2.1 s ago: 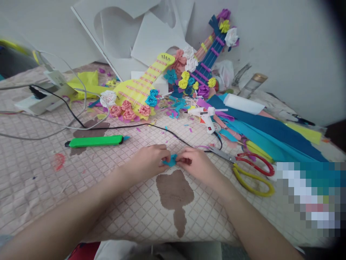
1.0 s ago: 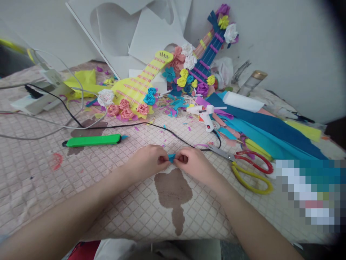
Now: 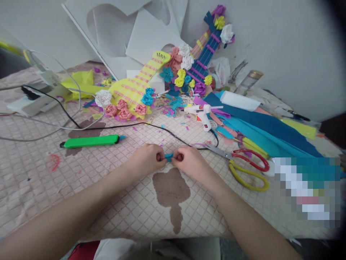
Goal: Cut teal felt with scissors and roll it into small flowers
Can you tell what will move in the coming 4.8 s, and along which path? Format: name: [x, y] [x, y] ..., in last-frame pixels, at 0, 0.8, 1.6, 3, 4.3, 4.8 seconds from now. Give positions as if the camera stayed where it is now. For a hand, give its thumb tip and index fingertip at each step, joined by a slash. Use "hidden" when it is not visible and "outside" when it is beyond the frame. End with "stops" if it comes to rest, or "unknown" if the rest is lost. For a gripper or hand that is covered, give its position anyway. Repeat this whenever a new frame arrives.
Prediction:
small teal felt strip: [169, 156] [170, 157] [167, 158] [167, 153] [181, 140] [182, 141]
left hand: [164, 160]/[161, 163] [160, 160]/[159, 162] [163, 161]/[167, 160] [170, 156]/[169, 156] [129, 140]/[128, 136] [122, 137]/[120, 136]
right hand: [175, 159]/[176, 162] [176, 159]/[177, 158] [173, 160]/[171, 160] [172, 156]/[169, 157] [182, 140]/[183, 144] [183, 140]/[185, 146]

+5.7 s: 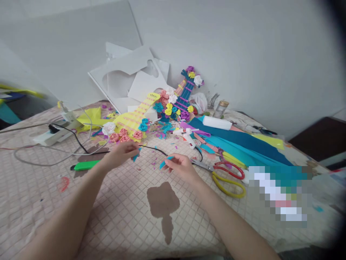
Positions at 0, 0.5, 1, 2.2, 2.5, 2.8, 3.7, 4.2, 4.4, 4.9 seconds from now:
small teal felt strip: [165, 162] [163, 166] [161, 166] [161, 168] [161, 168] [165, 163] [162, 162] [156, 164] [149, 166] [127, 162]
small teal felt strip: [136, 155] [156, 165] [156, 167] [159, 169] [160, 169] [163, 165] [160, 161] [155, 164] [147, 166] [125, 163]
green utility knife: [86, 165] [86, 165] [86, 165] [86, 165] [86, 165] [86, 165] [86, 165] [86, 165] [100, 165] [104, 161]
left hand: [140, 152]/[138, 153] [159, 164]/[158, 164] [158, 164]/[158, 164] [159, 164]/[159, 167] [160, 165]/[160, 167] [162, 164]/[162, 166] [159, 161]/[160, 161] [129, 153]/[132, 151] [109, 168]/[115, 161] [108, 165]/[114, 157]
right hand: [165, 161]/[165, 161] [160, 167]/[162, 169] [160, 166]/[159, 172] [160, 166]/[160, 176] [160, 165]/[161, 175] [164, 160]/[164, 166] [163, 162]/[163, 163] [160, 165]/[161, 165] [153, 167]/[153, 165] [129, 163]/[128, 162]

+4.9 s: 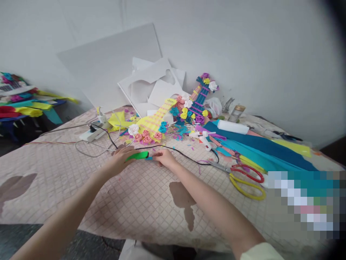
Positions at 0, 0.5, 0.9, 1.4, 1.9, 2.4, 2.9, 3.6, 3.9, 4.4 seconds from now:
wide teal felt piece: [224, 152] [224, 152] [224, 152] [228, 149] [186, 156] [185, 159] [186, 161] [186, 163] stops
left hand: [136, 159]/[140, 153] [143, 158]/[145, 153] [187, 165]/[190, 165] [190, 167]/[194, 169] [185, 155]/[182, 160] [186, 158]/[183, 159] [185, 159]/[184, 161] [185, 160]/[184, 164] stops
right hand: [152, 159]/[151, 158] [174, 159]/[172, 162] [224, 149]/[223, 147] [230, 149]/[228, 154] [190, 157]/[189, 162] [187, 163]/[187, 163] [189, 162]/[188, 159] [190, 162]/[186, 158] [189, 162]/[186, 161] [188, 160]/[187, 160]

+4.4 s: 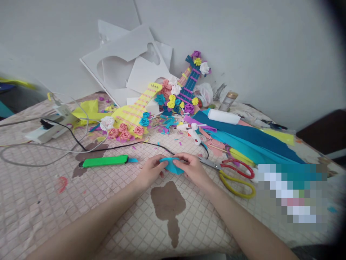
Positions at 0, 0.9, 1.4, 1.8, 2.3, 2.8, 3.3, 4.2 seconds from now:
left hand: [170, 162]/[169, 166] [167, 164]/[167, 163] [168, 169]/[167, 164] [167, 157]/[166, 162] [172, 166]/[169, 157] [165, 156]/[166, 154] [170, 162]/[170, 163] [172, 165]/[171, 165]
right hand: [173, 161]/[173, 160] [174, 161]/[173, 168] [174, 160]/[176, 168] [175, 168]/[173, 167] [171, 168]/[172, 173] [174, 164]/[176, 169] [172, 167]/[166, 161] [173, 165]/[172, 152]

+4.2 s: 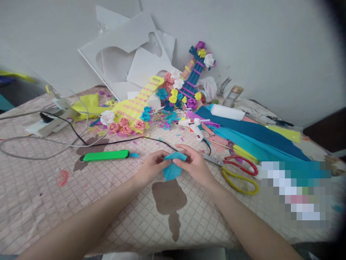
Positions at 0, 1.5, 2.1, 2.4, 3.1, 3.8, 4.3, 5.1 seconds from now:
wide teal felt piece: [174, 165] [170, 158] [164, 152] [164, 153] [165, 150] [179, 167] [177, 159] [155, 139]
red and yellow scissors: [231, 168] [231, 168] [231, 168] [238, 171] [270, 208] [273, 194] hidden [174, 123]
left hand: [174, 161]/[173, 160] [171, 152]/[170, 159] [159, 145]/[164, 148] [159, 149]/[165, 147] [158, 143]/[164, 145] [179, 160]/[177, 167] [172, 151]/[174, 154] [152, 137]/[155, 137]
right hand: [174, 160]/[174, 148] [179, 152]/[176, 155] [219, 160]/[213, 157] [240, 178]/[237, 162] [226, 182]/[223, 181] [192, 169]/[203, 161] [192, 155]/[200, 153] [174, 136]/[179, 143]

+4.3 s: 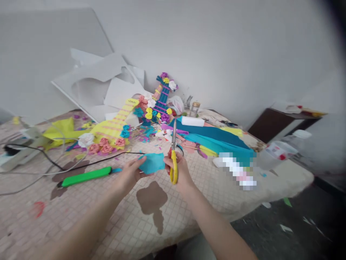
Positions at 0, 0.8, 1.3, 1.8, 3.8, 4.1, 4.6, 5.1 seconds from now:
wide teal felt piece: [152, 163] [134, 152] [115, 146] [116, 147] [117, 149] stops
red and yellow scissors: [174, 155] [143, 138] [131, 149] [119, 167] [129, 176] [122, 172] [116, 167] [121, 169]
left hand: [148, 158]/[150, 160] [131, 150]/[134, 149] [110, 145]/[116, 145] [109, 146]/[117, 143] [108, 150]/[119, 141] stops
right hand: [162, 158]/[169, 155] [150, 147]/[155, 152] [141, 171]/[144, 172] [131, 188]/[137, 182] [131, 202]/[136, 185] [128, 197]/[133, 184] [127, 189]/[133, 180] [129, 190]/[135, 182]

